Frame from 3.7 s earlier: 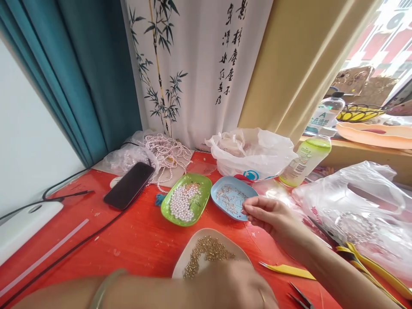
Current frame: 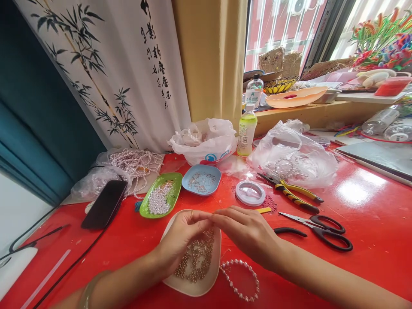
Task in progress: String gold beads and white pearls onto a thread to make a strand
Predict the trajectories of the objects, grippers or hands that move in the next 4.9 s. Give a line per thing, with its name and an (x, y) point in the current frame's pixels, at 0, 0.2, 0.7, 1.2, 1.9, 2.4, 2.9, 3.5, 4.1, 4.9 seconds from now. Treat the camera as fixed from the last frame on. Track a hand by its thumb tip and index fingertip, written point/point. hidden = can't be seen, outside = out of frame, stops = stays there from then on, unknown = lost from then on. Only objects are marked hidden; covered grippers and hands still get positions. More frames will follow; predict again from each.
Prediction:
pearl and gold bead strand: (240, 280) (240, 280) (242, 280) (246, 280) (246, 275) (245, 276) (248, 278) (250, 281) (250, 284) (252, 267)
left hand: (214, 221)/(218, 220) (217, 224)/(221, 221) (224, 263)/(228, 264) (226, 259)/(224, 263) (230, 258)/(229, 259) (228, 253)/(227, 254) (227, 258)/(226, 258) (225, 262)/(226, 266) (232, 263)/(228, 271) (233, 236)/(231, 234)
right hand: (222, 223)/(208, 219) (226, 227)/(212, 222) (249, 277)/(244, 288) (253, 277)/(246, 286) (254, 268)/(245, 275) (253, 267)/(244, 274) (254, 268)/(243, 273) (255, 268)/(245, 273) (257, 268)/(246, 276) (256, 260)/(250, 265)

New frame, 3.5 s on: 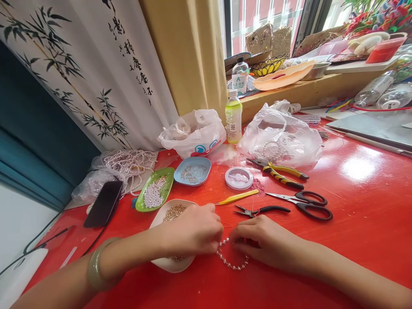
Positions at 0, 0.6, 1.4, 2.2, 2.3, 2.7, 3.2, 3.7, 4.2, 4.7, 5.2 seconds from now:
pearl and gold bead strand: (232, 254) (232, 257) (231, 241) (201, 231) (201, 235) (200, 237) (201, 238) (201, 238) (194, 245) (196, 239) (194, 243)
left hand: (213, 242)/(214, 245) (218, 242)/(215, 249) (217, 218)/(215, 216) (203, 207)/(203, 202) (204, 208)/(204, 203) (205, 211)/(205, 205) (206, 213)/(207, 207) (208, 213)/(206, 202) (208, 223)/(208, 208) (213, 212)/(216, 214) (214, 218)/(216, 223)
right hand: (239, 243)/(231, 249) (240, 244)/(231, 251) (238, 236)/(233, 241) (208, 213)/(214, 213) (208, 212)/(215, 213) (209, 216)/(214, 214) (209, 215)/(216, 216) (216, 216)/(213, 222) (214, 223)/(203, 223) (219, 212)/(210, 210) (217, 212)/(212, 214)

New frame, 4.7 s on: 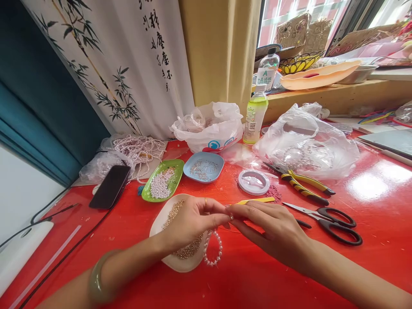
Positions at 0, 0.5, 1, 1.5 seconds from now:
pearl and gold bead strand: (213, 247) (210, 250) (209, 251) (200, 248)
black-handled pliers: (301, 224) (301, 224) (276, 236) (274, 210)
left hand: (230, 217)/(232, 220) (230, 224)/(232, 230) (229, 213)/(229, 210) (225, 206)/(225, 204)
right hand: (238, 219)/(226, 215) (236, 219)/(229, 220) (275, 257)/(276, 221) (281, 207)/(266, 204)

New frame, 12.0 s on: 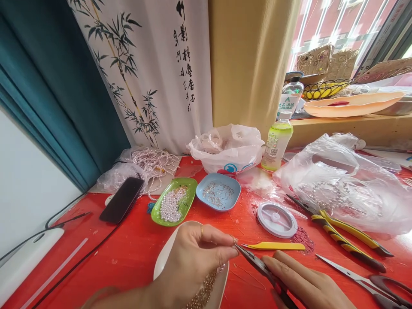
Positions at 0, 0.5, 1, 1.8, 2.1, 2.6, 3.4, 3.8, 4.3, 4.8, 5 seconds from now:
pearl and gold bead strand: hidden hidden hidden outside (252, 300) outside outside outside outside (228, 305) (228, 308)
black-handled pliers: hidden hidden (270, 256) (272, 246) stops
left hand: (238, 253)/(235, 244) (239, 251)/(236, 243) (230, 227)/(229, 227) (240, 260)/(242, 262) (239, 261)/(241, 260) outside/(259, 291) outside outside (255, 295)/(253, 296) (252, 273)/(244, 277) (252, 277)/(246, 282)

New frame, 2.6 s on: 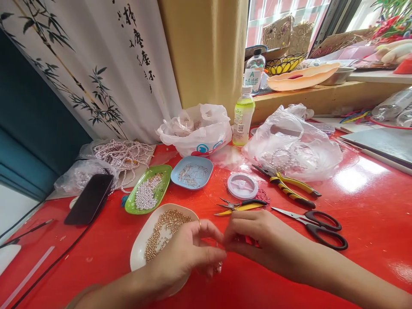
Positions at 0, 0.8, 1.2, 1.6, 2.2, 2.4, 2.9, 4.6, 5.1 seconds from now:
pearl and gold bead strand: (218, 267) (215, 271) (217, 273) (210, 267) (202, 261) (203, 263) (204, 265) (204, 257) (206, 260)
left hand: (228, 255)/(223, 243) (221, 259)/(223, 259) (222, 261)/(220, 258) (220, 247)/(220, 248) (217, 232)/(211, 236) (218, 235)/(214, 240) (219, 242)/(217, 247) (212, 237)/(215, 231) (153, 202)/(157, 199)
right hand: (226, 243)/(228, 251) (209, 178)/(208, 184) (203, 172)/(203, 178) (195, 175)/(197, 176) (217, 253)/(225, 260) (221, 250)/(227, 259) (229, 255)/(230, 260) unknown

